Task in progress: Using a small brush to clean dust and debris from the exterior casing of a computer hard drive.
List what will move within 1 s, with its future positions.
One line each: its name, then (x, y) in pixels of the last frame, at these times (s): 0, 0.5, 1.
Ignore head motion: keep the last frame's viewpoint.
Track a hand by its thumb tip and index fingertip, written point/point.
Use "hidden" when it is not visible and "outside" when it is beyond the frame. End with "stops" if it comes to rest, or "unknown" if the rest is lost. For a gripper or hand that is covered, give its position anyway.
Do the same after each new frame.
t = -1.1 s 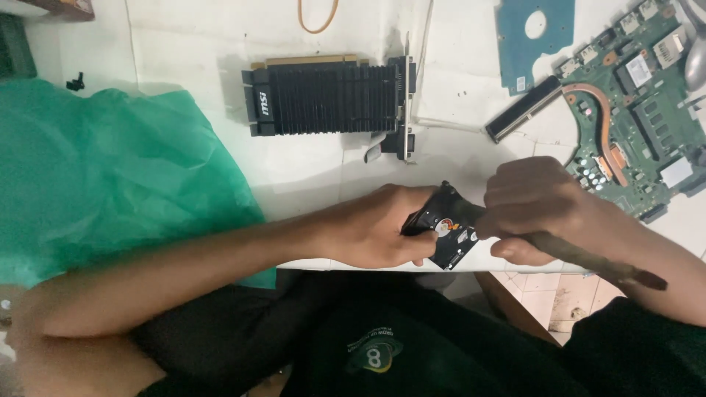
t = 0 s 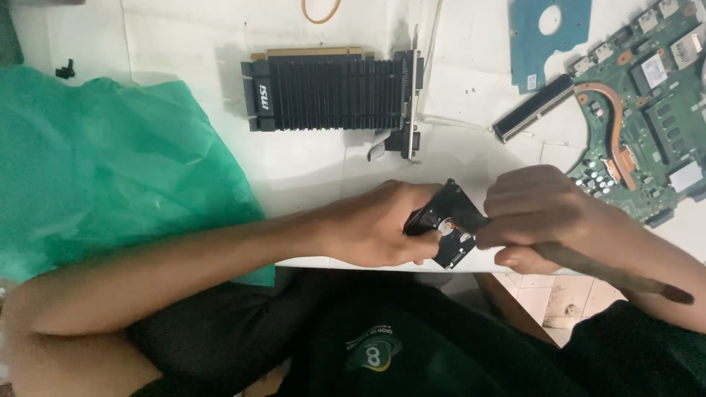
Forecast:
small brush with long olive handle: (574, 259) (558, 260) (544, 261)
left hand: (433, 238)/(429, 235) (438, 251)/(448, 232) (442, 253)/(453, 227)
right hand: (493, 258)/(486, 250) (480, 272)/(474, 257) (473, 278)/(459, 259)

